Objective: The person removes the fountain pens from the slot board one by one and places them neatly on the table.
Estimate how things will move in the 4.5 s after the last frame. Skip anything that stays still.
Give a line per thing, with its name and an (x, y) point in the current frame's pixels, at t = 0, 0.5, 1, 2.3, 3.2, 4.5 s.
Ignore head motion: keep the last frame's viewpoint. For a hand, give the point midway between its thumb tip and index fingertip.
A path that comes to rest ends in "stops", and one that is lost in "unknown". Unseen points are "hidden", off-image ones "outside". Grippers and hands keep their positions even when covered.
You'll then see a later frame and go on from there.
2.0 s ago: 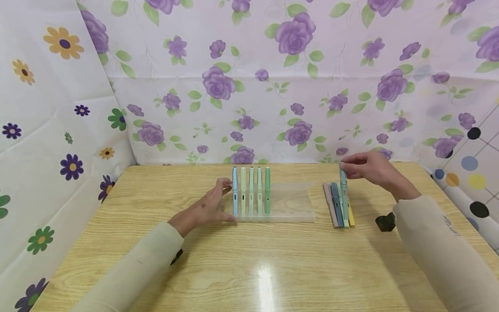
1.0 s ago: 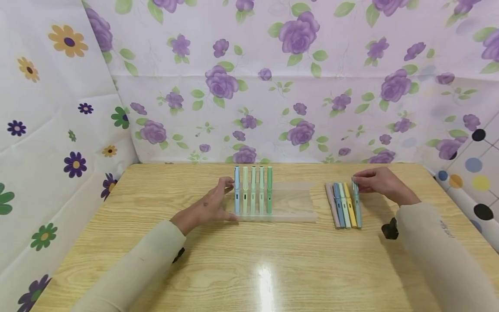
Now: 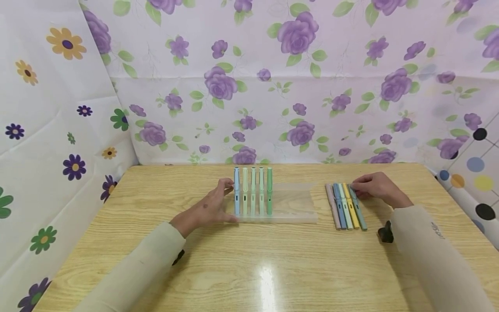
green fountain pen: (270, 191) (270, 191) (270, 191) (270, 191) (270, 191) (300, 181)
right hand: (345, 184) (347, 176) (337, 171) (290, 169) (267, 170) (299, 157)

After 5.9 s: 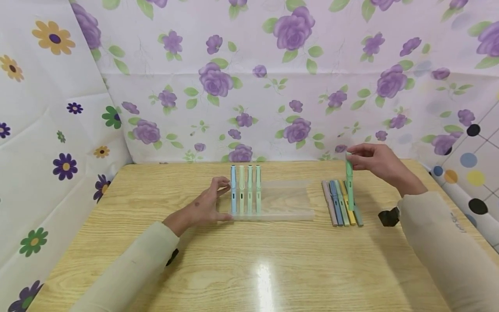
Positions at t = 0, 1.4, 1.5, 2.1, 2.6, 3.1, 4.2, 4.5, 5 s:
green fountain pen: (350, 182) (358, 201) (358, 202) (356, 203) (354, 196) stops
right hand: (342, 155) (346, 177) (346, 177) (345, 181) (343, 170) (320, 164) (273, 167) (264, 167) (256, 167)

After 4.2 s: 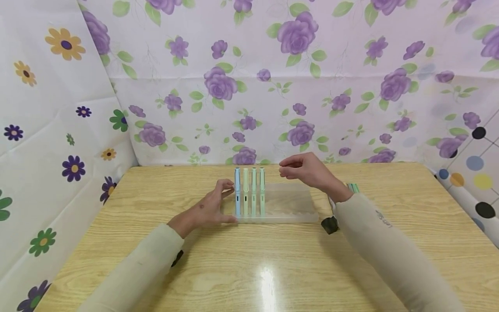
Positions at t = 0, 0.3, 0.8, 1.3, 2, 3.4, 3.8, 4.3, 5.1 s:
pale mint fountain pen: (262, 192) (262, 192) (262, 192) (263, 192) (271, 185) (339, 185) (354, 188) (369, 194) (369, 206)
right hand: (277, 169) (268, 169) (260, 169) (260, 171) (269, 162) (331, 156) (344, 160) (357, 169) (355, 180)

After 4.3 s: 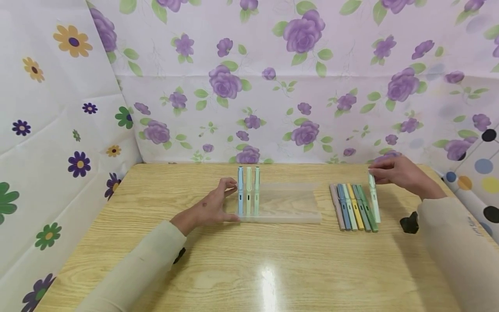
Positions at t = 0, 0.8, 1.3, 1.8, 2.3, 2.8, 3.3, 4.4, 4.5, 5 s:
pale mint fountain pen: (374, 196) (374, 207) (372, 207) (374, 209) (374, 209) (372, 205) stops
right hand: (362, 170) (360, 182) (358, 182) (357, 186) (360, 182) (343, 172) (316, 171) (267, 173) (265, 172) (254, 168)

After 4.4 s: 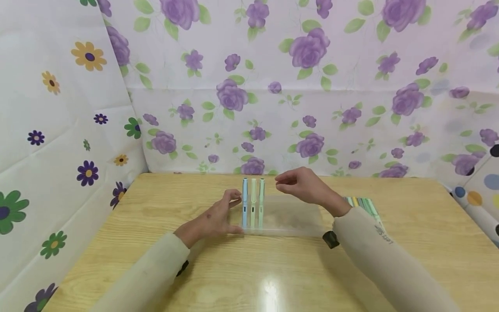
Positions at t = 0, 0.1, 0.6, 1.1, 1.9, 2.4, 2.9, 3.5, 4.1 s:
pale mint fountain pen: (261, 203) (261, 203) (261, 203) (263, 201) (304, 193) (335, 193) (364, 196) (387, 207) (389, 222)
right hand: (272, 183) (269, 183) (259, 179) (259, 179) (298, 165) (326, 164) (353, 167) (371, 179) (371, 192)

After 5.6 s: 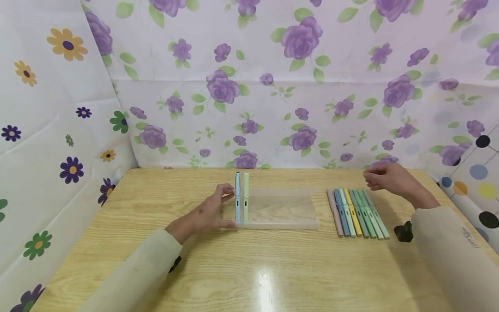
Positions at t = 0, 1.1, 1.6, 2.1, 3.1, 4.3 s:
pale yellow-green fountain pen: (246, 197) (246, 197) (246, 197) (246, 197) (248, 194) (322, 189)
right hand: (357, 174) (293, 169) (264, 174) (249, 175) (245, 173) (311, 160)

